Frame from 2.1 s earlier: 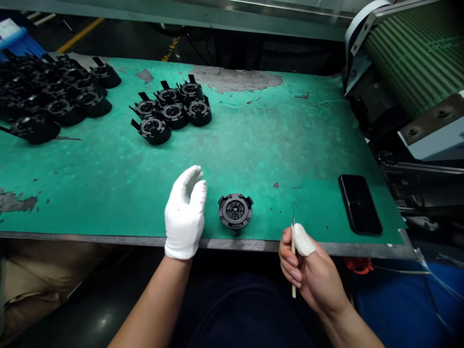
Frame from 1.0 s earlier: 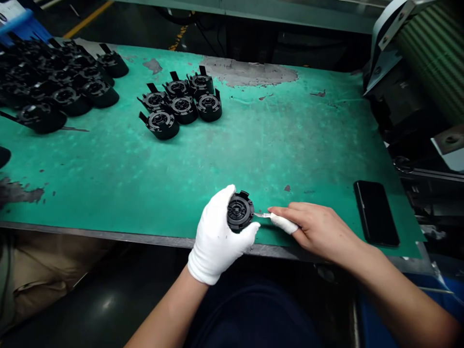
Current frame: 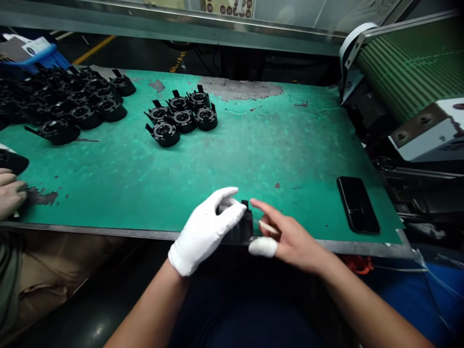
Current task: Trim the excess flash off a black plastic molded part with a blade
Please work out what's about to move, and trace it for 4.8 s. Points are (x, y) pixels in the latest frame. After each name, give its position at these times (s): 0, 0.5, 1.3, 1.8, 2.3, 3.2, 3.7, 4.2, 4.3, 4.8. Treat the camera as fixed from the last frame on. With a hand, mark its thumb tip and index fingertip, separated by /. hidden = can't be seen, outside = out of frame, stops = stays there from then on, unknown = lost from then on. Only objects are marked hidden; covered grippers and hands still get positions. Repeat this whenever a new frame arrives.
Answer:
black round plastic molded part: (239, 223) (242, 246) (245, 241) (245, 241) (246, 241) (253, 259) (246, 246) stops
trimming blade with cream handle: (269, 228) (273, 271) (259, 252) (259, 251) (268, 259) (270, 252) (261, 255) (260, 252) stops
left hand: (242, 208)/(238, 191) (248, 252)/(244, 233) (250, 251)/(241, 232) (254, 254)/(240, 233) (244, 246)/(241, 232) (253, 272)/(254, 234) (250, 255)/(254, 234) (250, 254)/(254, 237) (250, 254)/(255, 239) (250, 252)/(252, 241)
right hand: (255, 243)/(250, 208) (265, 274)/(257, 255) (260, 255)/(249, 263) (260, 253)/(247, 255) (259, 261)/(254, 253) (272, 257)/(254, 259) (264, 258)/(250, 264) (264, 253)/(250, 263) (263, 254)/(250, 263) (264, 251)/(255, 271)

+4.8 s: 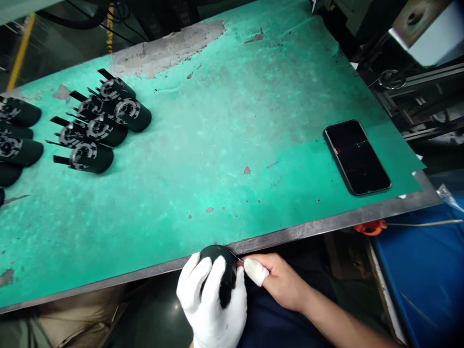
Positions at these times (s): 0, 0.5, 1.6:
left hand: (232, 268)/(223, 264) (232, 268)/(226, 272) (231, 273)/(230, 277)

